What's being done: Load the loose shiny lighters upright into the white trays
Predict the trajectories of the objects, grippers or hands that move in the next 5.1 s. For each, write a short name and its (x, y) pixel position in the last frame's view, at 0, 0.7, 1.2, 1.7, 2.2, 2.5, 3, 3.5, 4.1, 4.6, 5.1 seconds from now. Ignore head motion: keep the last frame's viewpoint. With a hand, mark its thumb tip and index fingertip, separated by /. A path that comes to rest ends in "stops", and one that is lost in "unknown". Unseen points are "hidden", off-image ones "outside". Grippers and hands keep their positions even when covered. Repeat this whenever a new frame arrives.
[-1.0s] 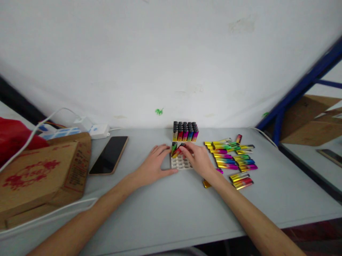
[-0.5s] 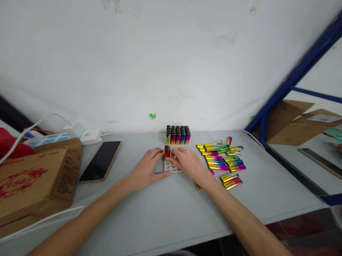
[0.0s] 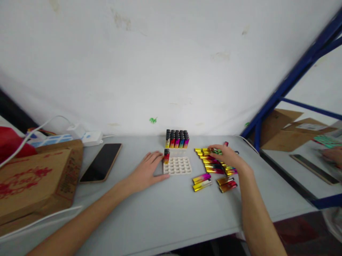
green and gold lighter: (215, 151) (212, 150) (210, 150) (209, 140) (186, 148) (182, 157) (175, 158) (171, 164) (166, 164) (164, 160) (164, 160)
magenta and gold lighter: (201, 178) (201, 178) (201, 178) (201, 178) (201, 178) (201, 178) (201, 178) hidden hidden (201, 178) (202, 160)
left hand: (169, 176)/(166, 158) (169, 177)/(167, 158) (168, 176)/(166, 158) (168, 177)/(167, 158) (168, 177)/(167, 158) (169, 177)/(167, 159) (170, 181)/(167, 161) (170, 183)/(167, 160) (169, 182)/(167, 161) (166, 181)/(165, 162) (168, 180)/(167, 162)
right hand: (209, 151)/(206, 148) (210, 151)/(208, 150) (206, 153)/(206, 151) (208, 138)/(208, 138) (179, 147)/(180, 156) (171, 156)/(179, 167) (169, 158)/(172, 164) (169, 162)/(176, 168) (169, 163)/(175, 166) (208, 176)/(202, 173) (205, 164)/(205, 160)

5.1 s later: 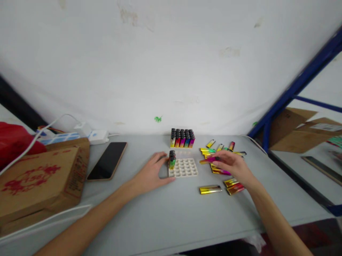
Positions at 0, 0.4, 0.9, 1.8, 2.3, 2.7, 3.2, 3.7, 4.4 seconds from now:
magenta and gold lighter: (209, 160) (197, 145) (191, 156) (183, 165) (172, 166) (172, 163) stops
silver and gold lighter: (210, 189) (210, 189) (210, 189) (210, 189) (210, 189) (210, 189) (206, 167) (190, 151) (193, 156)
right hand: (212, 165)/(211, 161) (196, 137)/(192, 138) (182, 152)/(191, 162) (176, 159)/(183, 167) (168, 167)/(173, 165) (209, 187)/(206, 181) (207, 165)/(207, 163) (184, 150)/(190, 161) (185, 154)/(191, 164)

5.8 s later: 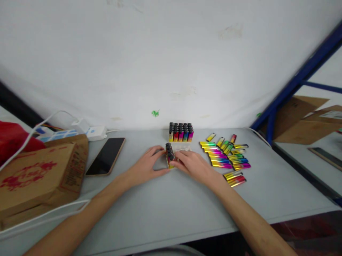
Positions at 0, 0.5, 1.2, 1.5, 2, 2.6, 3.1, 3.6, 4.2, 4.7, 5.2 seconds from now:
silver and gold lighter: (172, 162) (165, 166) stops
red and gold lighter: (237, 181) (237, 181) (233, 178) (210, 156) (185, 146) (186, 150) (182, 149) (176, 153) stops
magenta and gold lighter: hidden hidden hidden hidden hidden (221, 164) (221, 164) (221, 164) (221, 164) (221, 164) (212, 148)
left hand: (169, 170)/(170, 154) (170, 170)/(167, 152) (168, 169)/(167, 152) (168, 170)/(167, 152) (169, 172)/(168, 153) (171, 176)/(170, 155) stops
right hand: (171, 165)/(175, 163) (179, 168)/(178, 167) (230, 180)/(224, 175) (211, 158)/(205, 154) (181, 139)/(180, 146) (179, 148)/(186, 157) (179, 145)/(180, 153) (172, 154)/(176, 157) (206, 150)/(204, 151) (220, 154)/(217, 155) (214, 149)/(213, 146)

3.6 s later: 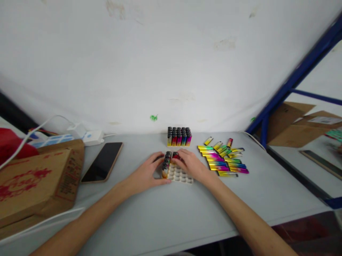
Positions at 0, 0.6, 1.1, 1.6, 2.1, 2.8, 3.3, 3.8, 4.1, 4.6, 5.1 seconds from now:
magenta and gold lighter: (220, 169) (220, 169) (219, 168) (210, 153) (187, 144) (188, 154) (184, 161) (177, 160) (174, 160) stops
green and gold lighter: hidden hidden hidden (204, 147) (204, 147) (204, 147) (204, 147) (204, 147) (204, 147) (202, 150) (200, 153)
right hand: (171, 159)/(175, 162) (205, 155)/(203, 155) (218, 158)/(215, 158) (212, 153)/(211, 150) (183, 143)/(181, 147) (181, 151)/(188, 161) (180, 154)/(184, 161) (175, 159)/(179, 163) (175, 161)/(181, 163) (203, 144)/(204, 137) (207, 145)/(208, 139)

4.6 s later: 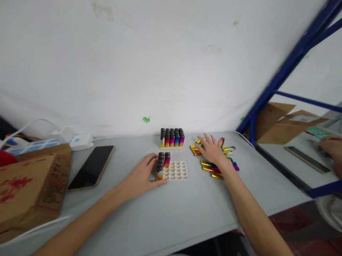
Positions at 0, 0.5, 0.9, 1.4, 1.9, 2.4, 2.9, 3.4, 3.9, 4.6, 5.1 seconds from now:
silver and gold lighter: hidden hidden hidden hidden (214, 162) (214, 162) (212, 146) (184, 145) (180, 153) (179, 155) (170, 164)
red and gold lighter: (221, 142) (221, 142) (221, 142) (207, 148) (203, 153) stops
green and gold lighter: (195, 150) (193, 153) (179, 153) stops
blue and gold lighter: (210, 164) (210, 164) (210, 164) (209, 180) (211, 187) stops
magenta and gold lighter: (212, 169) (212, 169) (212, 169) (216, 184) (218, 187) stops
silver and gold lighter: (219, 176) (219, 176) (219, 176) (225, 186) (228, 188) stops
green and gold lighter: hidden hidden (211, 157) (206, 168) (205, 177) stops
right hand: (196, 145)/(197, 137) (200, 145)/(201, 140) (213, 146)/(216, 142) (204, 147)/(202, 153) (225, 156)/(224, 154) (211, 168)/(217, 154) (207, 152)/(212, 136) (180, 142)/(180, 137) (173, 151)/(180, 163) (173, 154)/(176, 160) (169, 164)/(174, 168)

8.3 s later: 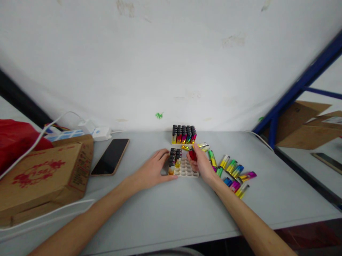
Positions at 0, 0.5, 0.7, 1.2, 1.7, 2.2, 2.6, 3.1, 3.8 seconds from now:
red and gold lighter: (192, 154) (186, 159) (183, 162) (180, 165) stops
green and gold lighter: (190, 150) (190, 150) (190, 150) (190, 150) (190, 150) (189, 149) (193, 149) (206, 144) (204, 147)
right hand: (192, 142)/(189, 160) (183, 156)/(185, 156) (180, 160)/(186, 162) (176, 167)/(182, 168) (200, 147)/(201, 150) (195, 151)/(196, 152) (196, 150)/(198, 149) (211, 136)/(208, 133) (197, 142)/(203, 156)

